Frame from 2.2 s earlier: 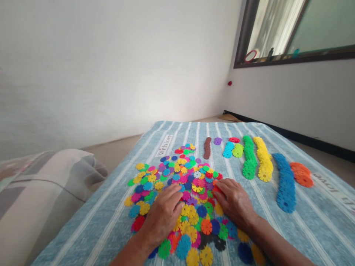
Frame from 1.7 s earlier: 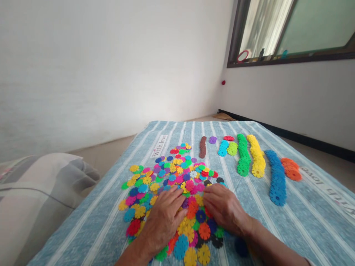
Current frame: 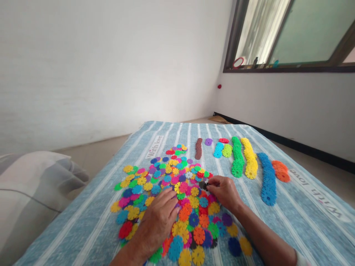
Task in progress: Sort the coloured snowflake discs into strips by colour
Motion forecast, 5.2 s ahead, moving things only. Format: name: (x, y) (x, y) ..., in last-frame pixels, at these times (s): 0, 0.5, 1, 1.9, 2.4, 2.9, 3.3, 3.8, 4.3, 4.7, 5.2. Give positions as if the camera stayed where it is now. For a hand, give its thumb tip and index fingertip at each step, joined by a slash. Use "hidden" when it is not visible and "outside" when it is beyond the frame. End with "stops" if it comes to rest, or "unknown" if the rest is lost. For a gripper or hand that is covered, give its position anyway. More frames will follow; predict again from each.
black snowflake disc: (203, 185) (202, 185) (202, 185) (235, 243) (229, 219) (228, 214) (229, 213) (229, 215) (229, 212) (229, 214) (229, 216)
left hand: (176, 205)/(180, 202) (174, 205)/(179, 201) (174, 205)/(179, 200) (208, 250)/(214, 242) (188, 214)/(190, 212) (178, 203)/(182, 205) (179, 208)/(183, 206) (178, 209)/(180, 204) (179, 204)/(180, 207) stops
right hand: (209, 186)/(207, 187) (205, 186)/(203, 189) (205, 185)/(205, 185) (236, 245)/(231, 239) (230, 219)/(226, 217) (227, 214)/(224, 210) stops

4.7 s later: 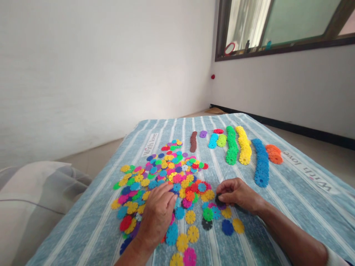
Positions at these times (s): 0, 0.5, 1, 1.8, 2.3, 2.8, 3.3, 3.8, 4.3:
black snowflake disc: (219, 199) (220, 201) (220, 202) (220, 201) (219, 202) (207, 208) (204, 211) (213, 190) (212, 190)
black snowflake disc: hidden hidden hidden hidden (188, 201) (197, 209) (202, 211) (213, 190) (212, 190)
left hand: (174, 196)/(176, 198) (172, 196)/(175, 199) (180, 206)/(182, 202) (186, 211)/(188, 207) (183, 204)/(187, 207) (190, 207)/(196, 212) (197, 212)/(205, 215) (206, 234)/(209, 231) (207, 223)/(210, 223)
right hand: (219, 200)/(217, 197) (219, 201)/(217, 198) (219, 201)/(217, 199) (219, 202)/(217, 198) (219, 202)/(217, 198) (209, 210)/(208, 203) (204, 215)/(204, 209) (213, 191)/(215, 189) (212, 190)/(214, 190)

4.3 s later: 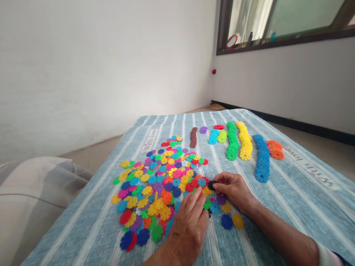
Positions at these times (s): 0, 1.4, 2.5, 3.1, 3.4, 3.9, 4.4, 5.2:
black snowflake disc: (211, 185) (212, 187) (212, 186) (212, 187) (207, 200) (203, 206) (202, 208) (202, 137)
black snowflake disc: (211, 185) (212, 187) (212, 186) (212, 187) (207, 201) (202, 206) (201, 208) (202, 137)
black snowflake disc: (209, 213) (207, 222) (206, 226) (199, 207) (197, 203) (199, 207) (200, 208) (201, 137)
left hand: (206, 217)/(209, 217) (207, 226)/(209, 227) (207, 228)/(208, 238) (193, 209)/(200, 211) (191, 202)/(195, 208) (195, 204)/(198, 212) (196, 206)/(200, 210) unknown
right hand: (212, 186)/(214, 185) (212, 187)/(213, 185) (212, 186)/(214, 185) (213, 188)/(215, 187) (210, 202)/(211, 199) (205, 209)/(203, 202) (202, 213)/(201, 206) (199, 135)/(201, 133)

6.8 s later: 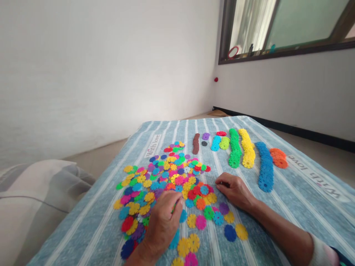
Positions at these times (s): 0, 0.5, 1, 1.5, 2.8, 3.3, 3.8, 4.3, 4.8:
black snowflake disc: hidden hidden hidden hidden (162, 220) (176, 204) (171, 194) (173, 192) (192, 165)
left hand: (181, 200)/(184, 201) (170, 195)/(174, 194) (168, 215)/(172, 200) (157, 204)/(161, 195) (158, 221)/(157, 221) (175, 207)/(176, 210) (170, 194)/(170, 198) (173, 194)/(171, 200) (189, 186)/(188, 191)

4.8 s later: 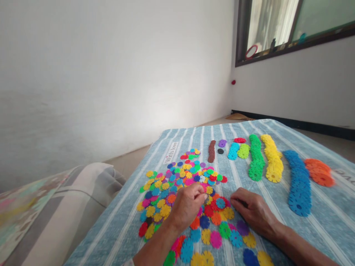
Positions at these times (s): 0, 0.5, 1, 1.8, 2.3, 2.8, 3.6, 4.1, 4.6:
black snowflake disc: (207, 173) (219, 155) (221, 148) stops
yellow snowflake disc: hidden hidden hidden (199, 184) (197, 184) (193, 184) (273, 171) (275, 178) (275, 178)
left hand: (204, 194)/(202, 200) (217, 154)/(220, 155) (219, 148)/(223, 149) (197, 194)/(198, 189) (196, 195)/(197, 186) (191, 182)/(191, 180) (266, 165)/(274, 168) (238, 159)/(241, 163) (195, 202)/(191, 185)
right hand: (233, 200)/(232, 206) (233, 197)/(230, 203) (233, 197)/(230, 201) (233, 197)/(232, 203) (233, 197)/(231, 203) (233, 197)/(230, 202) (232, 195)/(229, 198) (232, 195)/(228, 198) (232, 199)/(231, 205)

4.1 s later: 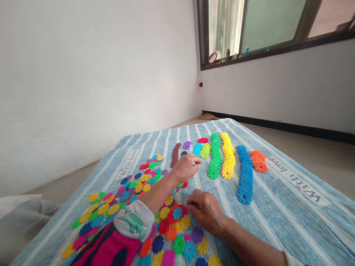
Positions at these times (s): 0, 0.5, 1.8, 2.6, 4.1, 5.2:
pile of mixed-colour snowflake discs: (141, 211) (134, 238) (138, 242) (140, 239) (138, 237) (134, 238)
left hand: (197, 166)/(201, 169) (149, 228)/(148, 206) outside/(126, 254) (108, 246)/(108, 251) (107, 228)/(115, 219) (106, 228)/(115, 214)
right hand: (192, 206)/(188, 210) (191, 212)/(191, 218) (191, 215)/(193, 219) (191, 214)/(194, 217) (113, 264)/(117, 260) outside

